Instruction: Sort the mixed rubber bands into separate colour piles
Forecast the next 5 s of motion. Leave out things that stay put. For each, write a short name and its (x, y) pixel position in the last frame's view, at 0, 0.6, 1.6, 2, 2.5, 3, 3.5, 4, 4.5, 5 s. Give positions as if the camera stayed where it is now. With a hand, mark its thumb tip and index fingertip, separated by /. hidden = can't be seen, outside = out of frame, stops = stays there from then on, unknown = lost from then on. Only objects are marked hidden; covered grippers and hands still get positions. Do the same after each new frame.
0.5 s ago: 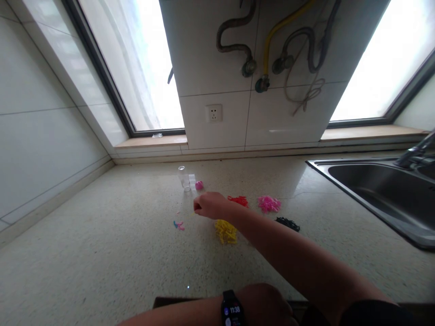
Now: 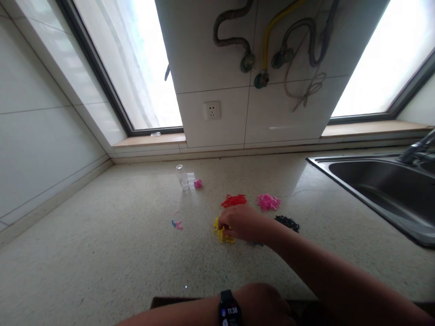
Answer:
pink rubber band: (179, 223) (179, 223) (179, 223) (177, 218) (220, 214) (264, 204) hidden hidden hidden hidden
right hand: (227, 232)/(223, 231) (285, 185)/(284, 184) (286, 182)/(285, 182) (286, 182)/(285, 182) (286, 183)/(283, 182) (287, 181)/(284, 181) (287, 181)/(284, 182) (287, 181)/(284, 182) (286, 181)/(284, 181) (221, 197)/(217, 194)

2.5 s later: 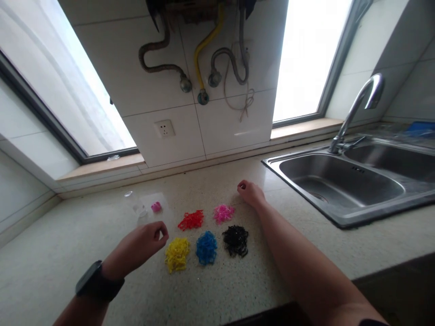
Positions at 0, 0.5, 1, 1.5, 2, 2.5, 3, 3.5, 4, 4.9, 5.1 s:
blue rubber band: (122, 261) (122, 261) (122, 261) (122, 261) (122, 261) (122, 261) (121, 259) (141, 238) (210, 226) hidden hidden
pink rubber band: (167, 238) (216, 215) hidden hidden hidden hidden hidden hidden hidden hidden hidden
left hand: (168, 236)/(165, 238) (217, 212)/(213, 214) (213, 222)/(212, 225) (231, 313)/(220, 309) (229, 325)/(223, 323) outside outside outside outside outside outside
right hand: (240, 188)/(239, 187) (240, 187)/(239, 187) (241, 186)/(240, 187) (241, 186)/(240, 187) (239, 187)/(239, 187) (164, 220)/(162, 218) (125, 257)/(119, 260) (144, 233)/(144, 234) (211, 221)/(211, 224) (223, 203)/(221, 203) (230, 192)/(228, 191)

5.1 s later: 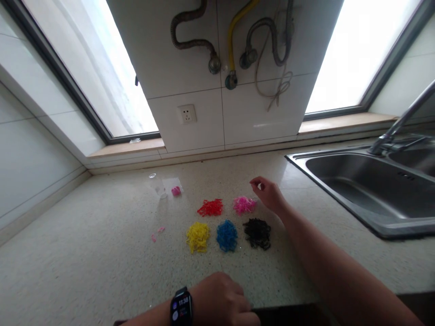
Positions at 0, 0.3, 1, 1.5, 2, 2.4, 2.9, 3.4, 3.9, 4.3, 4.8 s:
pink rubber band: (161, 230) (161, 230) (162, 230) (186, 215) (235, 203) hidden hidden hidden hidden hidden hidden
pink rubber band: (154, 238) (154, 238) (154, 238) (154, 238) (154, 238) (154, 238) (154, 238) (154, 238) (154, 238) (154, 238) (149, 246)
left hand: (252, 320)/(244, 319) (249, 321)/(246, 318) (161, 230)/(155, 231) (186, 216)/(183, 218) (236, 204)/(232, 205) (236, 207)/(232, 209) unknown
right hand: (253, 186)/(250, 184) (254, 185)/(251, 183) (254, 184)/(251, 183) (253, 185)/(249, 184) (253, 186)/(249, 185) (253, 186)/(249, 185) (253, 186)/(250, 185) (254, 186)/(251, 186) (234, 189)/(231, 188) (162, 241)/(165, 234) (149, 247)/(156, 240)

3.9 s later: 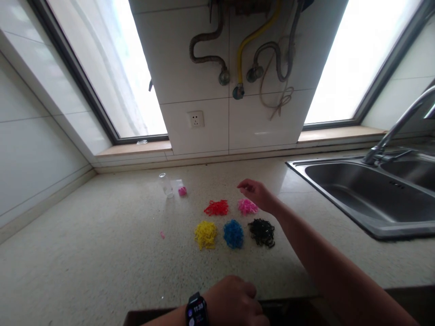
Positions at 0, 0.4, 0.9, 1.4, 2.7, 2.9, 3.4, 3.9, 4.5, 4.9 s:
pink rubber band: (162, 235) (162, 235) (158, 243) (248, 196) hidden hidden hidden hidden hidden hidden
left hand: outside/(251, 325) outside/(255, 325) outside/(261, 323) outside/(250, 324) stops
right hand: (241, 190)/(237, 190) (172, 237)/(174, 231) (159, 244)/(164, 237) (246, 196)/(247, 198) (262, 200)/(261, 202) stops

